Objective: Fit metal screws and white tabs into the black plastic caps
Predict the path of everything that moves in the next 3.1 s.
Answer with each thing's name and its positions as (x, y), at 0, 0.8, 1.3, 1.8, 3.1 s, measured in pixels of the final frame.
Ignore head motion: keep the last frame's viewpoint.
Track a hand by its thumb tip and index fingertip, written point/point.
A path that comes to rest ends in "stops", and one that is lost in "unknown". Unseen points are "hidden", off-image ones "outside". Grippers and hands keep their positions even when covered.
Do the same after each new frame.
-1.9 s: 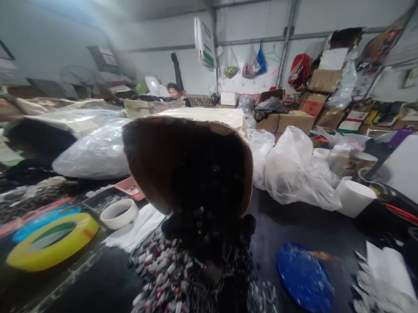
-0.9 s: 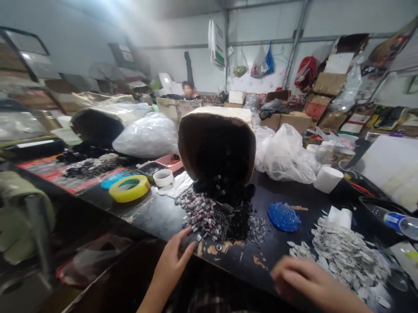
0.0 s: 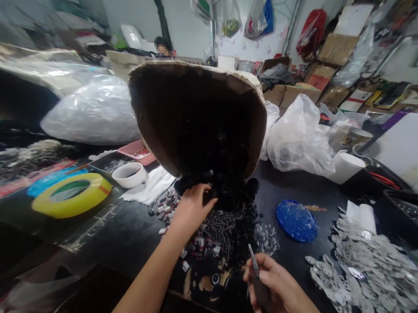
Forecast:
metal tweezers with dark grip: (257, 276) (237, 162) hidden hidden (216, 252)
left hand: (214, 197)/(212, 188) (172, 190)/(173, 181) (187, 132)/(183, 128) (191, 145)/(187, 140) (190, 265)/(195, 251)
right hand: (258, 270)/(248, 268) (232, 167)/(229, 159) unknown

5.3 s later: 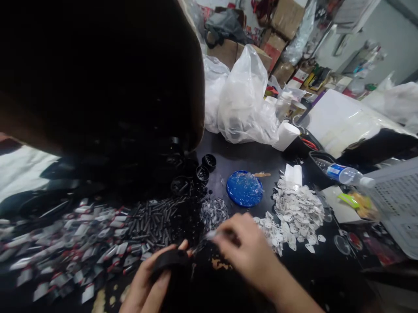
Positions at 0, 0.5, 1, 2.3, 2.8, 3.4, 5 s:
metal tweezers with dark grip: (221, 236) (252, 190) (255, 193) (227, 275) (207, 249) (210, 260) (205, 277)
black plastic cap: hidden hidden (170, 258) (194, 293) (168, 274) (172, 268) (170, 275)
right hand: (216, 233)/(218, 233) (247, 187)/(249, 189) (248, 191)/(250, 194) (203, 290)/(206, 294) (204, 248)/(201, 249) (197, 258)/(196, 259) (200, 290)/(183, 285)

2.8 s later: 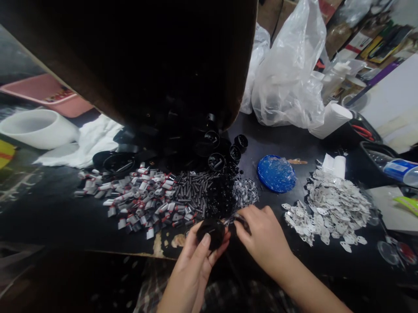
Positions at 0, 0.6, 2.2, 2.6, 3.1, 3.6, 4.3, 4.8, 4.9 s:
metal tweezers with dark grip: (242, 222) (249, 231) (246, 244) (244, 257) (240, 230) (251, 237) (243, 239) (296, 214) (296, 207)
black plastic cap: (211, 233) (215, 229) (213, 234) (210, 259) (206, 235) (219, 233) (233, 229) (229, 219) (228, 215)
left hand: (208, 229)/(213, 219) (212, 226)/(212, 219) (212, 229)/(215, 219) (205, 255)/(205, 238) (209, 231)/(210, 220) (217, 234)/(215, 219) (235, 242)/(234, 226) (225, 227)/(223, 213) (222, 220)/(218, 207)
right hand: (238, 220)/(236, 220) (238, 226)/(236, 227) (241, 253)/(227, 245) (245, 260)/(235, 267) (238, 229)/(238, 233) (242, 235)/(241, 240) (245, 234)/(241, 242) (280, 211)/(277, 212) (289, 203)/(295, 208)

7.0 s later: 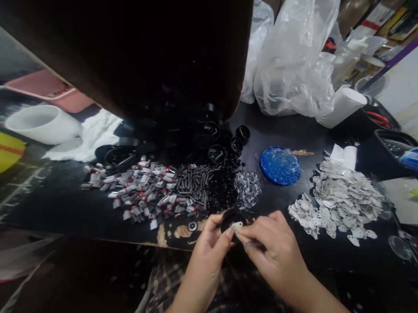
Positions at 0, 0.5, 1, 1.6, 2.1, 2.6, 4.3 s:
metal tweezers with dark grip: (252, 244) (228, 259) (212, 237) (171, 200) (186, 204) (203, 208) (293, 166)
black plastic cap: hidden hidden (171, 222) (143, 230) (145, 227) (149, 220) hidden
small grey and red component: hidden hidden hidden hidden (171, 205) (176, 212) hidden
right hand: (243, 238)/(237, 246) (216, 255)/(206, 261) (196, 247)/(196, 236) (169, 201)/(168, 198) (183, 206)/(178, 203) (189, 212)/(186, 212) (287, 164)/(287, 165)

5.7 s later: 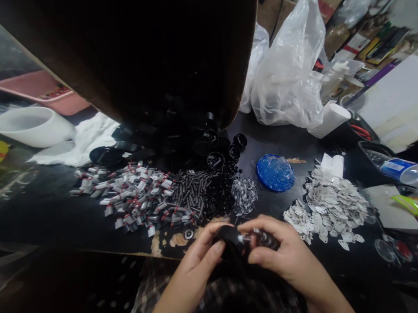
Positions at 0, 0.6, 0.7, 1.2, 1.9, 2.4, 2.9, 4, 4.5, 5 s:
metal tweezers with dark grip: (259, 239) (237, 239) (222, 228) (229, 239) (243, 254) (245, 251) (241, 261) (243, 229) (235, 235) (249, 237)
black plastic cap: (229, 239) (196, 251) (184, 247) (197, 235) (211, 249) (216, 258) (211, 254) (192, 238) (207, 234) (222, 227)
left hand: (218, 239)/(227, 228) (192, 248)/(198, 239) (179, 242)/(185, 233) (194, 231)/(199, 221) (209, 239)/(215, 230) (213, 251)/(221, 246) (209, 244)/(215, 237) (191, 241)/(192, 231) (203, 234)/(205, 220) (216, 234)/(215, 218)
right hand: (244, 250)/(239, 239) (221, 242)/(216, 245) (217, 230)/(214, 231) (221, 235)/(214, 232) (232, 251)/(225, 251) (221, 268)/(235, 261) (232, 254)/(225, 258) (239, 235)/(234, 237) (229, 230)/(229, 234) (240, 230)/(236, 236)

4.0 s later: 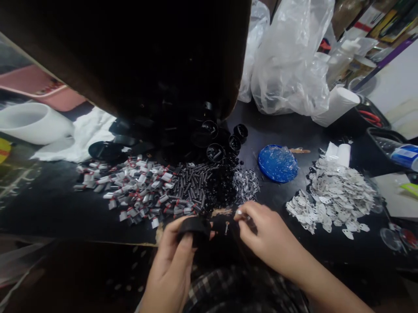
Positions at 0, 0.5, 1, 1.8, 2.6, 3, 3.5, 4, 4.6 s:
metal tweezers with dark grip: (246, 219) (237, 225) (251, 227) (295, 218) (323, 197) (321, 193) (270, 220) (255, 227) (253, 232)
black plastic cap: (194, 229) (209, 224) (224, 218) (234, 219) (233, 220) (233, 219) (233, 218) (222, 212) (223, 214)
flat white tab: hidden hidden hidden hidden hidden (313, 186) (252, 221) (236, 226) (234, 226)
left hand: (193, 231)/(193, 221) (205, 225)/(207, 211) (218, 225)/(217, 209) (228, 225)/(224, 212) (226, 224)/(221, 208) (225, 224)/(223, 209) (225, 224)/(232, 208) (215, 218)/(223, 212) (219, 218)/(220, 212)
right hand: (241, 225)/(236, 227) (232, 221)/(231, 225) (242, 220)/(237, 226) (283, 207)/(273, 205) (315, 192)/(310, 192) (313, 189)/(310, 193) (258, 216)/(257, 224) (241, 228)/(237, 226) (241, 227)/(237, 230)

